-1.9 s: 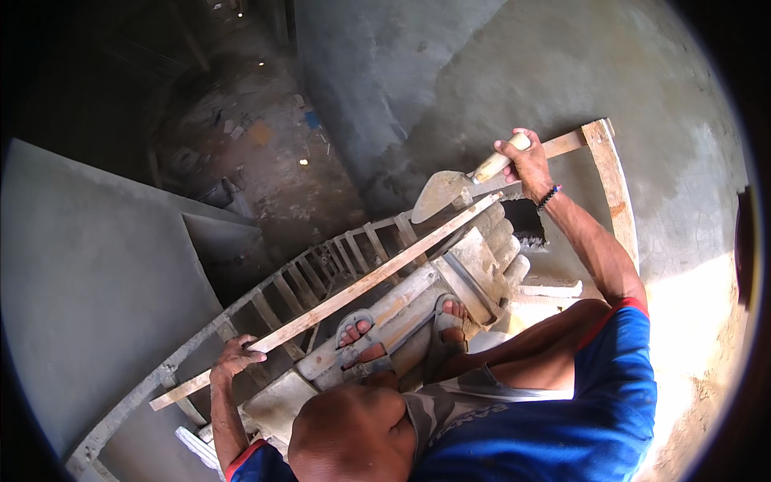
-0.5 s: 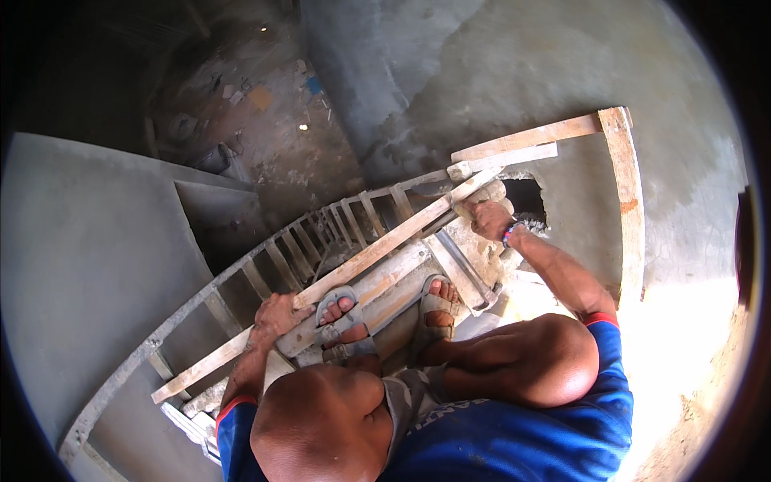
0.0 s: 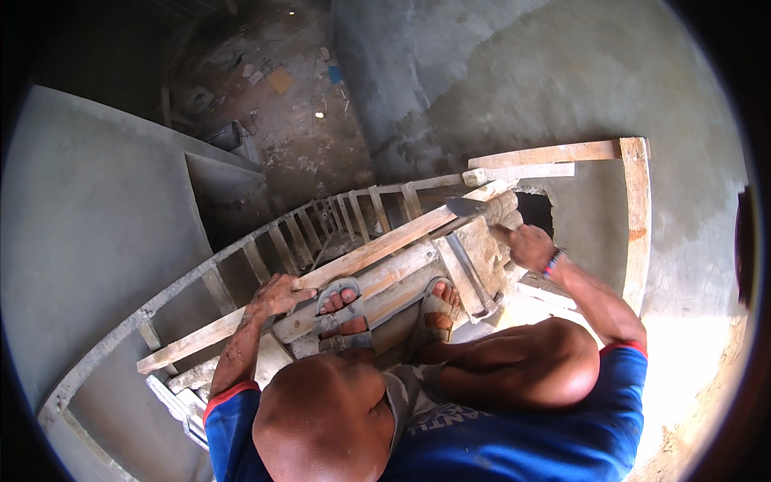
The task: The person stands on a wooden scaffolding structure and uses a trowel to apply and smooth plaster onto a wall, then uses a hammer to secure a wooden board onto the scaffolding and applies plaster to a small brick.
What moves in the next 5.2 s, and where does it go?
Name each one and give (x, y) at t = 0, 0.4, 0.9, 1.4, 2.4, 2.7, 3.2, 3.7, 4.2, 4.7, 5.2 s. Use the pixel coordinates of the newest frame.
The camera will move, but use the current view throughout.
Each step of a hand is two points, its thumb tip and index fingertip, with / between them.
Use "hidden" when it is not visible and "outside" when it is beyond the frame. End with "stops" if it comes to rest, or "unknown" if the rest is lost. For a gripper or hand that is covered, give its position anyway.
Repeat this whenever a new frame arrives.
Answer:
steel trowel with wooden handle: (476, 212) (480, 180) (484, 222) hidden hidden (470, 168) (461, 181) (453, 193) (722, 243) (732, 296) (665, 350)
long thin wooden strip: (337, 269) (486, 273) stops
left hand: (315, 296)/(302, 288) (315, 301)/(301, 287) (316, 300)/(303, 286) (318, 299)/(304, 280) (365, 208)/(356, 186) (372, 203)/(363, 181) (356, 212)/(348, 192) (357, 217)/(351, 198) (354, 224)/(349, 206) (344, 237)/(342, 219) (348, 236)/(346, 218)
right hand: (516, 246)/(498, 223) (503, 198)/(502, 207) (511, 216)/(518, 236) (502, 195)/(503, 190) (495, 231)/(493, 220) (482, 176)/(488, 195) (442, 197)/(452, 204) (468, 198)/(473, 200) (700, 302)/(711, 295) (708, 330)/(710, 332) (660, 378)/(667, 377)

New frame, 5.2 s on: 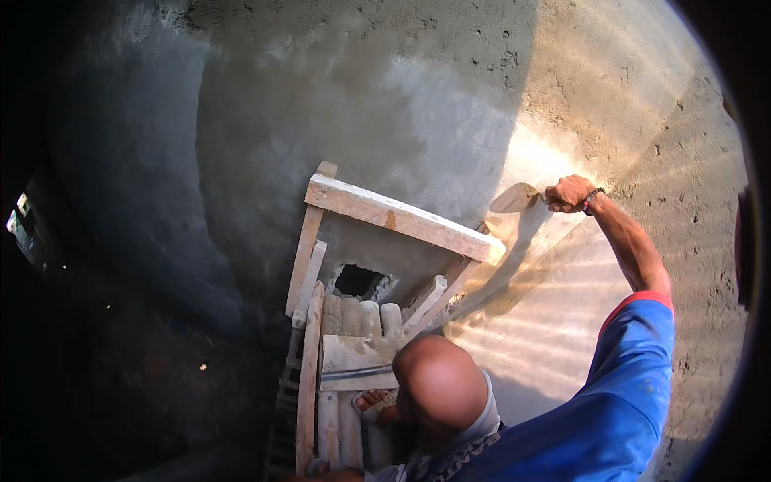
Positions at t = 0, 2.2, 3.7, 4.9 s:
steel trowel with wooden handle: (525, 196) (474, 189) (561, 216) (609, 252)
left hand: (283, 444)/(273, 435) (283, 464)/(276, 457) (259, 294)/(254, 290) (263, 303)/(257, 299)
right hand: (550, 208)/(554, 196) (498, 197)/(503, 189) (541, 211)/(534, 214) (586, 272)/(591, 273)

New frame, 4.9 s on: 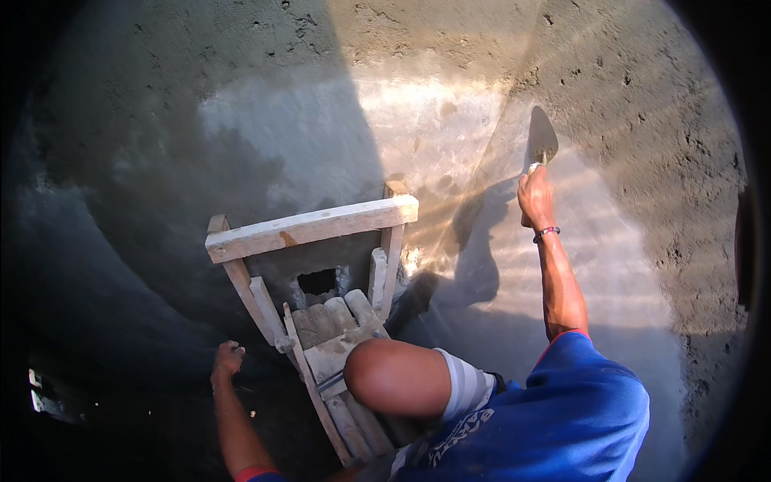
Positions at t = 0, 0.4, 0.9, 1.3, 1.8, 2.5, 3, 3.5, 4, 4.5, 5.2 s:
steel trowel with wooden handle: (541, 148) (521, 170) (521, 172) (550, 209) (558, 219) stops
left hand: (243, 351)/(239, 349) (249, 352)/(243, 349) (242, 264)/(219, 258) (284, 245)/(255, 225) (291, 245)/(284, 221) stops
right hand: (523, 181)/(530, 177) (510, 202)/(520, 196) (520, 207)/(527, 203) (549, 250)/(556, 243) (559, 263)/(565, 253) stops

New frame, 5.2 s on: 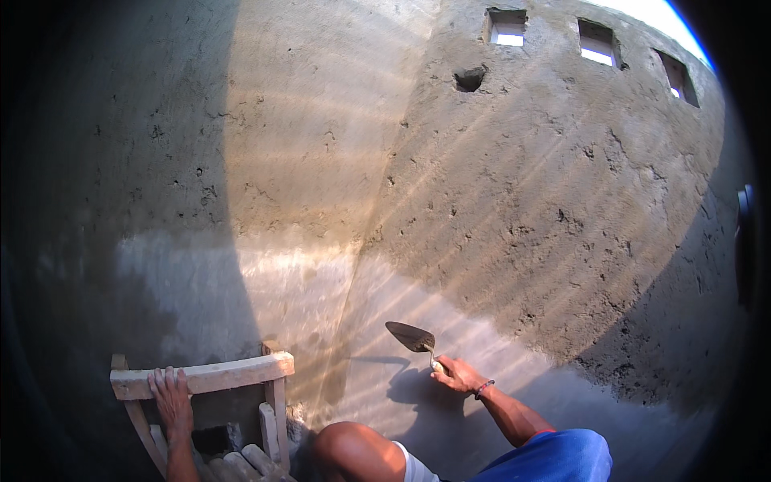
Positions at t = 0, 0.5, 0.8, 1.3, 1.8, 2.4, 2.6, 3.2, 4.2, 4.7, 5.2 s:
steel trowel with wooden handle: (420, 342) (424, 340) (434, 326) (355, 381) (348, 401) (308, 358) (273, 361) (291, 408) (273, 375) (216, 369) (251, 399)
left hand: (187, 393)/(177, 371) (182, 389)/(177, 369) (182, 389)/(178, 367) (179, 390)/(179, 367) (180, 396)/(180, 365) (182, 398)/(182, 366) (186, 402)/(182, 365) (189, 402)/(181, 364) (190, 404)/(178, 367) (142, 403)/(133, 386) (133, 425)/(126, 415)
right hand: (433, 375)/(436, 363) (437, 371)/(441, 362) (433, 357)/(438, 354) (358, 391)/(364, 390) (350, 404)/(355, 405) (321, 394)/(314, 383) (282, 398)/(282, 382) (307, 436)/(305, 427) (285, 417)/(281, 404) (234, 404)/(237, 393) (275, 427)/(270, 428)

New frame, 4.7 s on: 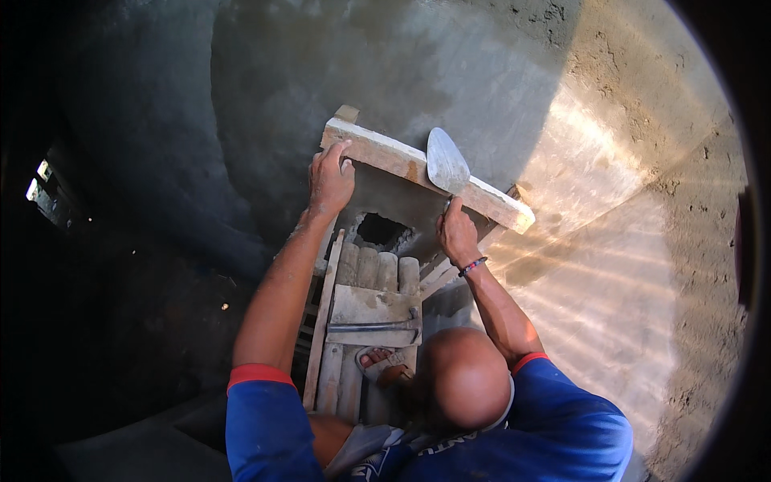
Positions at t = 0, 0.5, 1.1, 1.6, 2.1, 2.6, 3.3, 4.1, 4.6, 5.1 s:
steel trowel with wooden handle: (452, 176) (466, 226) (450, 194) (522, 238) (547, 220) (402, 162) (439, 167) (409, 149) (402, 130) (388, 230)
left hand: (347, 163)/(349, 143) (317, 179)/(316, 167) (314, 192)/(313, 181) (300, 214)/(296, 200) (275, 228)/(271, 216) (273, 224)/(269, 212) (238, 240)/(237, 237) (234, 245)/(232, 240) (227, 246)/(229, 239) (239, 243)/(240, 236)
right hand: (442, 218)/(453, 211) (464, 268)/(458, 265) (451, 224)/(459, 231) (514, 257)/(506, 265) (537, 260)/(542, 249) (437, 203)/(437, 190) (459, 215)/(456, 193) (461, 164)/(449, 149) (431, 159)/(436, 162) (399, 238)/(406, 241)

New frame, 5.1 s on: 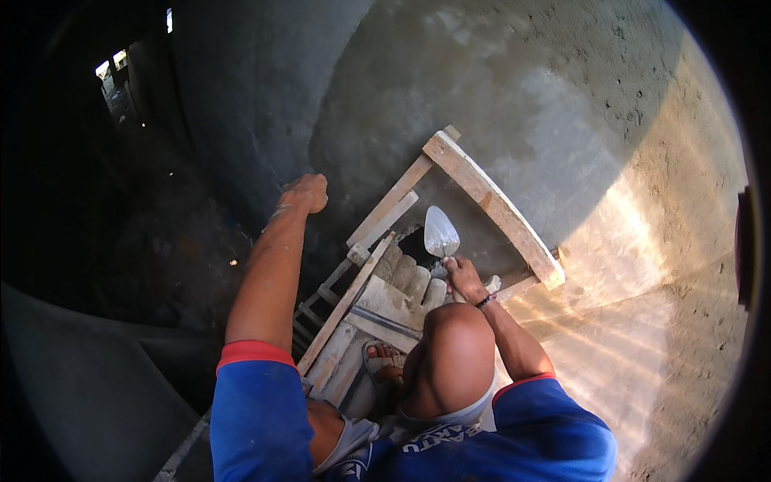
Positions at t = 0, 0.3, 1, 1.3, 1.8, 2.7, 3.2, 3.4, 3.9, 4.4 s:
steel trowel with wooden handle: (443, 243) (454, 234) (532, 212) (532, 217) (485, 289) (464, 253) (551, 245) (536, 221) (540, 206) (579, 238)
left hand: (315, 195)/(316, 191) (318, 198)/(314, 194) (323, 201)/(319, 194) (322, 198)/(317, 192) (323, 197)/(320, 192) (297, 206)/(302, 202) (316, 193)/(325, 188) (313, 194)/(322, 188) (327, 188)/(327, 185) (324, 198)/(326, 194)
right hand: (450, 253)/(454, 259) (463, 276)/(458, 268) (512, 251)/(521, 239) (520, 250)/(528, 239) (495, 316)/(499, 305) (491, 275)/(493, 270) (559, 245)/(563, 241) (549, 236)/(552, 235) (560, 230)/(563, 226) (599, 260)/(600, 250)

